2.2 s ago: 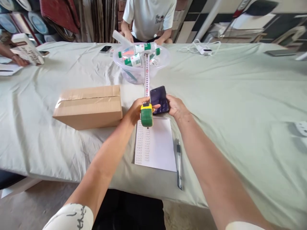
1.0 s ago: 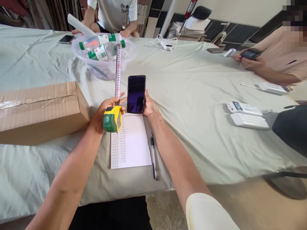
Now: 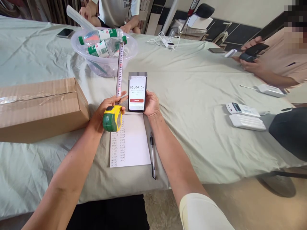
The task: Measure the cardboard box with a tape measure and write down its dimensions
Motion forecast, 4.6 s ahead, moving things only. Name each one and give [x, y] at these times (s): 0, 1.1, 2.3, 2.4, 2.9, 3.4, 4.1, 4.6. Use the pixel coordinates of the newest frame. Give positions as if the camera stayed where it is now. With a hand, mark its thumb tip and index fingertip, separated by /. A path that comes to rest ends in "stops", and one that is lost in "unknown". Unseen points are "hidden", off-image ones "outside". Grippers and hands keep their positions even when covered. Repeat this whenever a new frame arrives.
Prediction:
right hand: [145, 90]/[140, 88] [141, 94]/[141, 88] [142, 96]/[140, 88] stops

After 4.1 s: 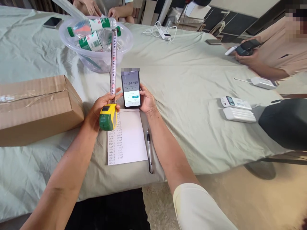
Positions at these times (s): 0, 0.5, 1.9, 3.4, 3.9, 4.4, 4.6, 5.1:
yellow and green tape measure: [108, 118] [108, 117] outside outside outside outside outside outside
left hand: [116, 96]/[121, 89] [116, 96]/[121, 89] [82, 174]/[87, 166] [83, 184]/[88, 170] [77, 184]/[86, 173] [70, 193]/[80, 178] [68, 196]/[77, 181] outside/[14, 186]
right hand: [138, 93]/[135, 83] [138, 93]/[135, 83] [138, 93]/[135, 84] [150, 86]/[147, 83] [150, 87]/[146, 88] [127, 112]/[125, 108] [115, 137]/[112, 133] [120, 147]/[114, 135]

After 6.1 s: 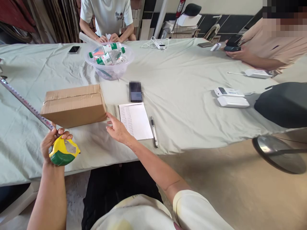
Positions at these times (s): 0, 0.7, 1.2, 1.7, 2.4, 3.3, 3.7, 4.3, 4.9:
yellow and green tape measure: [63, 151] [66, 165] [69, 168] [71, 179] [76, 201] [94, 200] [92, 197] [46, 193] [22, 173]
brown cardboard box: [75, 106] [75, 106] [75, 106] [75, 106] [78, 108] [87, 111] [86, 112] [88, 118] [86, 118]
clear and black pen: [154, 132] [154, 130] [160, 122] [153, 116] [143, 129] stops
left hand: [55, 131]/[54, 126] [57, 145]/[58, 133] [59, 147]/[60, 144] [67, 154]/[68, 150] [82, 162]/[86, 162] [97, 164]/[101, 165] [96, 163]/[100, 164] [67, 165]/[68, 171] [54, 145]/[57, 135]
right hand: [108, 127]/[104, 113] [155, 130]/[155, 123] [161, 128]/[159, 123] [155, 120]/[154, 115] [96, 118]/[103, 83] [105, 127]/[113, 96] [105, 130]/[113, 96] [115, 117]/[110, 96] [112, 127]/[108, 100]

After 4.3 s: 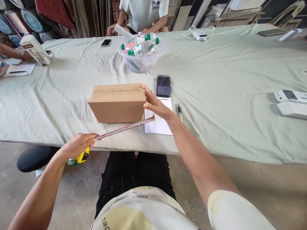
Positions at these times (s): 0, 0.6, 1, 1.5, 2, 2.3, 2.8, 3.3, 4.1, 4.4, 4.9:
yellow and green tape measure: [81, 156] [66, 136] [67, 127] [66, 130] [86, 162] [104, 166] [110, 165] [109, 164] [128, 148] [137, 128] [135, 129]
brown cardboard box: [118, 103] [116, 102] [117, 104] [117, 104] [114, 100] [113, 103] [121, 100] [120, 95] [121, 92] stops
clear and black pen: [180, 113] [180, 113] [180, 113] [180, 113] [180, 113] [180, 113] [180, 113] [180, 113] [180, 113] [191, 118] [184, 115]
left hand: [96, 139]/[96, 145] [88, 121]/[90, 114] [87, 114]/[84, 116] [88, 121]/[88, 123] [97, 141]/[97, 144] [109, 142]/[110, 144] [114, 142]/[114, 145] [111, 142]/[113, 145] [137, 127]/[137, 129] [151, 116]/[154, 117] [149, 116]/[151, 118]
right hand: [144, 104]/[140, 84] [139, 113]/[138, 87] [138, 111]/[138, 90] [138, 111]/[138, 92] [138, 95]/[136, 85] [142, 97]/[138, 90] [153, 91]/[146, 91] [143, 91]/[142, 85] [188, 112]/[179, 110] [189, 118]/[181, 118] [189, 126]/[192, 126]

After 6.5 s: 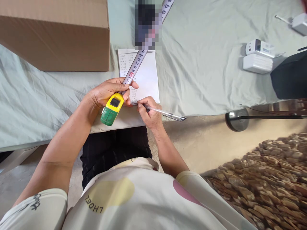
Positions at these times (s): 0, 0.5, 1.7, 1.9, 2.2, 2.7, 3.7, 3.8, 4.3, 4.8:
yellow and green tape measure: [112, 109] [112, 109] [112, 108] [112, 109] [112, 109] [112, 108] [113, 110] [112, 109] [111, 111] [93, 115]
clear and black pen: [159, 112] [160, 112] [162, 112] [167, 112] [165, 111] [164, 111] [165, 113] [166, 111] [168, 104] [169, 85]
left hand: [131, 87]/[136, 86] [131, 87]/[136, 86] [131, 88]/[136, 88] [131, 88]/[136, 88] [131, 88]/[136, 88] [131, 87]/[136, 88] [131, 87]/[135, 88] [131, 88]/[135, 88] [130, 87]/[134, 88] [105, 77]/[109, 74]
right hand: [139, 104]/[138, 107] [140, 104]/[139, 107] [142, 104]/[141, 107] [145, 103]/[143, 106] [144, 103]/[142, 106] [143, 103]/[141, 107] [143, 103]/[142, 107] [144, 103]/[143, 107] [160, 90]/[156, 83] [160, 72]/[159, 54]

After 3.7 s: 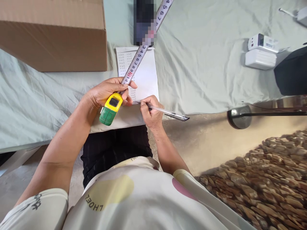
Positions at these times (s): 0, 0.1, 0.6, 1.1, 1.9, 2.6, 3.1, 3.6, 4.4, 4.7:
yellow and green tape measure: [111, 109] [111, 108] [109, 110] [90, 115] [82, 162] [91, 153] [92, 155] [97, 167] [83, 166] [49, 175]
brown cardboard box: [55, 33] [55, 33] [55, 33] [55, 33] [43, 38] [38, 47] [40, 40] [43, 41] [57, 53] [59, 55]
clear and black pen: [164, 111] [165, 109] [168, 102] [169, 82] stops
left hand: [130, 85]/[134, 86] [130, 86]/[134, 86] [128, 85]/[133, 86] [100, 75]/[105, 72] [76, 127]/[81, 121] [82, 126]/[82, 120] [84, 128]/[84, 123] [89, 135]/[92, 129] [75, 138]/[80, 133] [60, 143]/[65, 136]
right hand: [142, 102]/[142, 105] [143, 101]/[142, 105] [159, 87]/[155, 81] [160, 69]/[158, 51] [79, 76]/outside [80, 82]/outside [82, 82]/outside [86, 85]/outside [85, 69]/outside unknown

